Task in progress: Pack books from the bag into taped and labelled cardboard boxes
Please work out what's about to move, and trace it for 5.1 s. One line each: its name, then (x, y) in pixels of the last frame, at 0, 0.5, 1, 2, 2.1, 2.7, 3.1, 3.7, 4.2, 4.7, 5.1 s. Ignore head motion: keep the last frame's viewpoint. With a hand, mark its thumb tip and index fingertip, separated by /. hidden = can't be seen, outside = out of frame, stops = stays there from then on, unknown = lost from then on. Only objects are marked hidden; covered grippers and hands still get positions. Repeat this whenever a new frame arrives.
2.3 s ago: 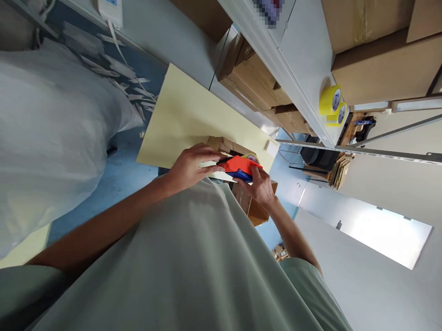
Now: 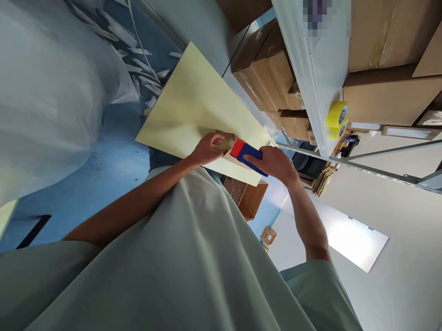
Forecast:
orange and blue tape dispenser: (247, 155) (243, 159) (251, 163) (268, 171) (277, 173) (257, 163) (257, 164) (258, 161) (265, 154) (243, 150) (244, 161)
small cardboard box with white labels: (230, 149) (234, 152) (235, 154) (236, 157) (234, 156) (231, 154) (233, 155) (235, 151) (241, 133) (222, 124) (236, 128)
left hand: (222, 152)/(223, 139) (226, 157)/(231, 152) (224, 159)/(229, 150) (230, 150)/(219, 150) (227, 150)/(218, 150) (224, 149)/(216, 148) (226, 149)/(219, 149) (227, 141)/(220, 141) (226, 125)/(224, 123) (200, 128)/(199, 121) (235, 155)/(237, 146)
right hand: (244, 155)/(258, 163) (241, 162)/(255, 163) (247, 164)/(257, 164) (265, 173)/(268, 175) (274, 174)/(278, 179) (257, 166)/(258, 165) (255, 165)/(254, 166) (259, 159)/(253, 164) (269, 156)/(251, 154) (246, 149)/(237, 153) (243, 164)/(244, 160)

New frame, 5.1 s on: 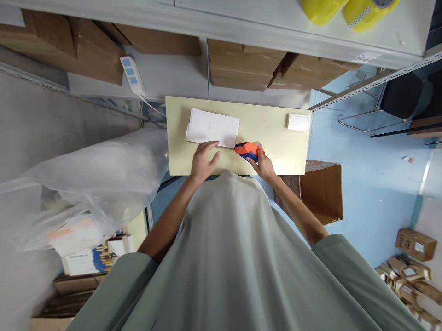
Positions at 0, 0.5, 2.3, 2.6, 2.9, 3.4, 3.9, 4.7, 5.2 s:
orange and blue tape dispenser: (249, 152) (254, 161) (263, 152) (263, 152) (264, 152) (260, 151) (249, 153) (256, 161) (277, 149)
small cardboard box with white labels: (213, 128) (213, 128) (213, 128) (213, 128) (213, 128) (223, 122) (230, 121) (233, 123) (234, 125)
left hand: (219, 152)/(219, 143) (239, 160)/(238, 156) (220, 146)/(220, 147) (218, 146)/(212, 146) (224, 139)/(225, 146) (231, 135)/(226, 141) (237, 131)/(224, 127) (246, 133)/(230, 132) (242, 141)/(229, 131)
right hand: (246, 156)/(253, 151) (250, 170)/(253, 160) (260, 156)/(268, 149) (259, 156)/(267, 149) (260, 156)/(266, 151) (256, 156)/(261, 151) (246, 159)/(250, 153) (253, 167)/(256, 160) (274, 154)/(278, 149)

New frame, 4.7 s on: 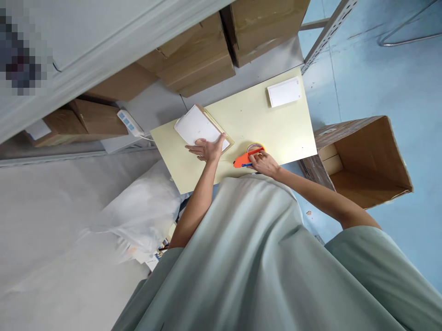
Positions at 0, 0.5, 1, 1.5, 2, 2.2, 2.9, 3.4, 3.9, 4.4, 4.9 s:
orange and blue tape dispenser: (249, 158) (268, 135) (238, 148) (234, 155) (264, 135) (248, 134) (247, 139) (230, 143) (229, 138) outside outside
small cardboard box with white labels: (202, 131) (205, 132) (210, 145) (204, 148) (203, 150) (200, 151) (193, 151) (192, 151) (184, 153) (176, 166) (176, 166)
left hand: (225, 134)/(210, 138) (225, 143)/(206, 139) (221, 165)/(200, 136) (225, 139)/(196, 131) (223, 150)/(199, 132) (221, 156)/(202, 134) (216, 168)/(214, 149) (217, 169)/(215, 149) (211, 159)/(209, 144) (44, 79)/(52, 68) (114, 124)/(126, 124)
right hand: (246, 166)/(248, 156) (265, 143)/(271, 134) (239, 153)/(239, 146) (236, 163)/(236, 157) (264, 141)/(266, 135) (249, 140)/(250, 133) (246, 147)/(247, 137) (227, 149)/(232, 146) (223, 143)/(232, 139) (70, 36)/outside outside

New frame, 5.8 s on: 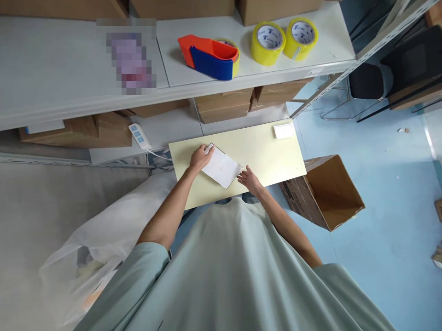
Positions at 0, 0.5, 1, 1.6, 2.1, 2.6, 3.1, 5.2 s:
small cardboard box with white labels: (222, 166) (243, 159) (244, 160) (245, 163) (254, 154) stops
left hand: (213, 147)/(209, 149) (228, 164)/(226, 165) (236, 161)/(231, 167) (233, 163)/(230, 173) (240, 171)/(237, 164) (248, 177)/(240, 168) (245, 171)/(236, 169) unknown
right hand: (247, 165)/(239, 168) (268, 155)/(264, 155) (262, 152)/(261, 163) (261, 157)/(260, 163) (272, 165)/(269, 157) (272, 170)/(271, 165) (273, 170)/(269, 165) (289, 133)/(286, 131)

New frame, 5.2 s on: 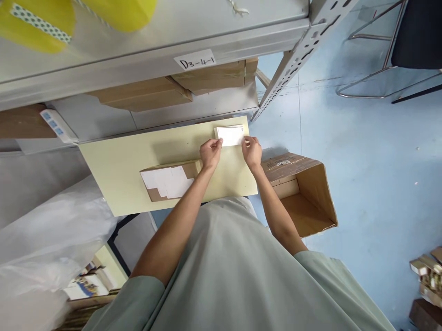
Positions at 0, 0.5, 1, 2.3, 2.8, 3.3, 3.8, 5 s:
white adhesive label: (230, 136) (251, 134) (256, 135) (215, 179) (139, 216) (80, 235) (70, 248) (66, 219)
right hand: (242, 141)/(242, 137) (253, 134)/(255, 128) (265, 133)/(260, 141) (225, 190)/(222, 185) (162, 228)/(159, 216) (115, 245)/(115, 239) (87, 253)/(88, 253) (79, 234)/(89, 234)

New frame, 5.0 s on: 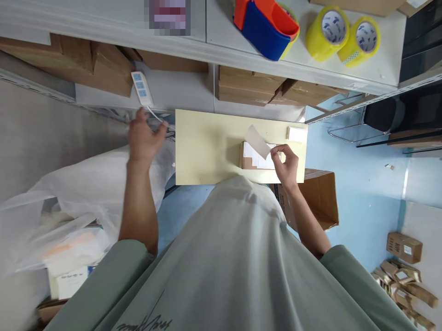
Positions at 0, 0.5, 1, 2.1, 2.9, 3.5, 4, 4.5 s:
white adhesive label: (258, 142) (284, 144) (297, 152) (270, 159) (260, 157) stops
left hand: (170, 122)/(148, 107) (284, 163)/(277, 155) (295, 156)/(282, 153) (262, 156)/(256, 157) (249, 151)/(247, 151) stops
right hand: (273, 151)/(272, 154) (289, 148)/(286, 154) (302, 153)/(293, 154) (282, 159)/(281, 163) (273, 154)/(272, 158) (272, 155)/(272, 158) (271, 149)/(272, 151) (257, 152)/(258, 153)

